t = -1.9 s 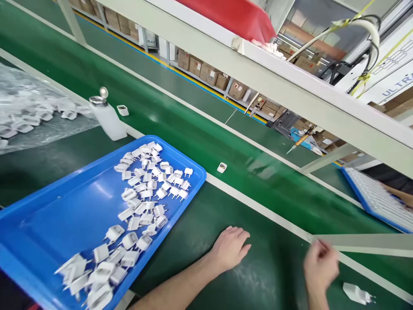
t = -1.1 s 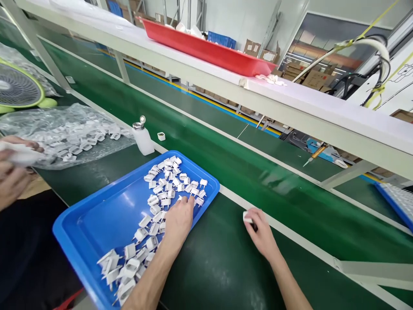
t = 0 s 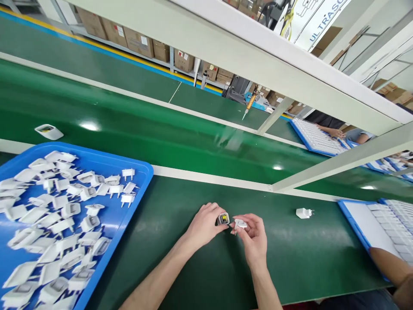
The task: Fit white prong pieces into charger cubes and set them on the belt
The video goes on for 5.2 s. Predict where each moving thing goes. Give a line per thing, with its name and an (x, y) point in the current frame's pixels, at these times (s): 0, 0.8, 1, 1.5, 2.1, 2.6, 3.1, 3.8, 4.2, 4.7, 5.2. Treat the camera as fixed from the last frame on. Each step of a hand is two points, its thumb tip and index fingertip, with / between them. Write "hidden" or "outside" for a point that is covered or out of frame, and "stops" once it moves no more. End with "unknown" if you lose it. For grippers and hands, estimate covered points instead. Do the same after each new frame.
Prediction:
white prong piece: (241, 224) (239, 224) (238, 225) (240, 222) (226, 222) (234, 216) (227, 220) (226, 219) (224, 219) (225, 220) (226, 212)
left hand: (224, 224)/(225, 219) (226, 224)/(227, 218) (226, 224)/(227, 218) (226, 224)/(225, 219) (225, 223)/(223, 219) (226, 225)/(225, 219) (227, 223)/(224, 220) (226, 225)/(224, 220) (226, 225)/(223, 220) (226, 225)/(224, 220) (226, 225)/(227, 203)
right hand: (238, 225)/(242, 217) (237, 228)/(244, 220) (236, 233)/(239, 230) (239, 224)/(243, 222) (229, 222)/(222, 218) (237, 221)/(232, 212) (228, 217)/(228, 217) (228, 221)/(224, 220) (229, 220)/(224, 219) (229, 219)/(224, 219) (232, 229)/(232, 213)

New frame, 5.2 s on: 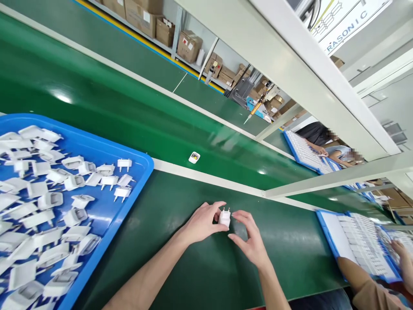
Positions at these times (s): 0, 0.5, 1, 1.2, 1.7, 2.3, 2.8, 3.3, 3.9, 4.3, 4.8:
white charger cube: (224, 221) (222, 224) (220, 224) (221, 224) (221, 223) (221, 222) (222, 223) (221, 224) (221, 224) (221, 223) (233, 219)
white prong piece: (225, 214) (225, 217) (225, 221) (225, 222) (226, 222) (228, 222) (228, 220) (226, 222) (224, 222) (226, 223) (242, 221)
left hand: (225, 228)/(227, 206) (223, 229)/(227, 208) (221, 225)/(221, 224) (221, 225)/(221, 223) (223, 226)/(222, 223) (224, 227)/(222, 222) (225, 229)/(223, 222) (223, 227)/(221, 223) (222, 227)/(221, 223) (224, 225)/(221, 223) (221, 227)/(228, 206)
right hand: (231, 233)/(233, 217) (221, 231)/(221, 222) (224, 223)/(225, 224) (225, 224)/(224, 224) (227, 222)/(225, 220) (227, 224)/(228, 224) (231, 223)/(229, 222) (228, 225)/(225, 224) (227, 225)/(223, 223) (226, 225)/(224, 223) (239, 223)/(240, 221)

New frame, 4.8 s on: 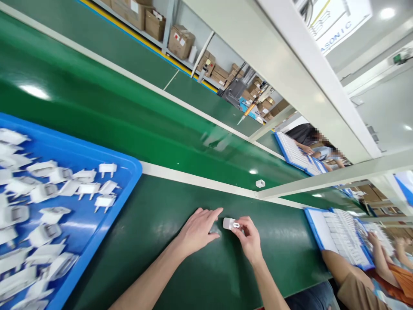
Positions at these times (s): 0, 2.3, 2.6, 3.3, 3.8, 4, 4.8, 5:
white charger cube: (260, 183) hidden hidden (215, 228) stops
white prong piece: (105, 202) hidden hidden (229, 225) (221, 223) stops
left hand: (215, 233)/(223, 212) (29, 248)/(34, 238) unknown
right hand: (234, 228)/(235, 226) (92, 221)/(79, 218) (77, 221)/(61, 221) (225, 226)/(225, 224) (222, 224)/(220, 223) stops

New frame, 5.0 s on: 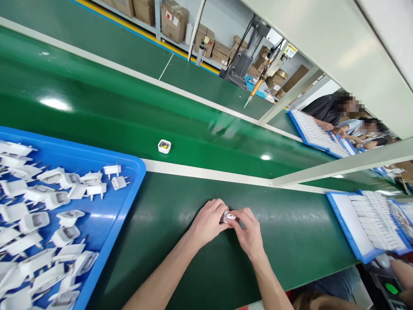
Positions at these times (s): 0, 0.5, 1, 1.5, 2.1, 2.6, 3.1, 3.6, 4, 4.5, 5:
white charger cube: (225, 217) (224, 216) (282, 210) (286, 211) (286, 211) (286, 211) (286, 211) (286, 211) (286, 211) hidden hidden
white prong piece: (230, 216) (229, 216) (289, 211) (293, 211) (293, 211) (293, 211) (293, 211) (293, 211) (293, 211) hidden hidden
white charger cube: (165, 146) (165, 146) (165, 146) (165, 146) hidden hidden (206, 224) (213, 222) stops
white prong piece: (119, 183) (119, 183) (119, 183) (119, 183) (119, 183) (119, 183) (210, 196) (227, 212) (221, 213) stops
left hand: (229, 220)/(226, 217) (228, 218)/(227, 216) (229, 223)/(229, 209) (209, 213)/(219, 206) (211, 212)/(211, 191) unknown
right hand: (231, 217)/(228, 216) (230, 217)/(226, 217) (291, 208)/(293, 211) (212, 172)/(216, 159) (211, 213)/(206, 204) (107, 204)/(102, 196) (202, 208)/(202, 196) (224, 218)/(220, 210) (291, 221)/(275, 220) (224, 213)/(220, 213) (227, 212)/(221, 213)

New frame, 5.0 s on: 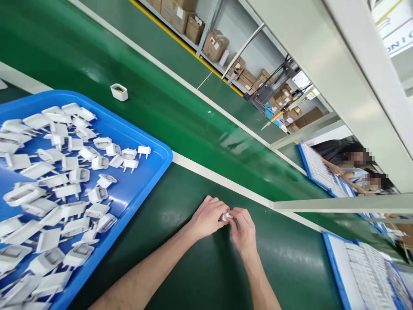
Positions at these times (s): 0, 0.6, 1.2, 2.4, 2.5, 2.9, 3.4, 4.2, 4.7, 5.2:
white charger cube: (224, 217) (228, 222) (229, 219) (276, 234) (287, 235) stops
white prong piece: (228, 215) (228, 209) (230, 210) (281, 233) (285, 234) (296, 236) stops
white charger cube: (119, 91) (119, 91) (119, 91) (119, 91) (119, 91) (119, 91) (132, 162) (182, 191) (206, 206) (213, 218)
white prong piece: (130, 164) (130, 164) (130, 164) (130, 164) (130, 164) (130, 164) (130, 164) (135, 173) (251, 227) (227, 218)
left hand: (227, 218)/(226, 216) (228, 218)/(231, 204) (229, 217)/(231, 205) (225, 223)/(228, 212) (225, 220)/(228, 212) (217, 204)/(222, 199) (198, 199)/(193, 184) (222, 210)/(215, 191) (218, 211)/(223, 205) (225, 230)/(222, 215)
right hand: (231, 217)/(226, 216) (225, 228)/(231, 210) (223, 221)/(226, 213) (280, 228)/(279, 230) (292, 226)/(295, 221) (214, 166)/(219, 155) (192, 167)/(186, 161) (127, 177)/(127, 177) (249, 227)/(252, 224) (228, 221)/(225, 212)

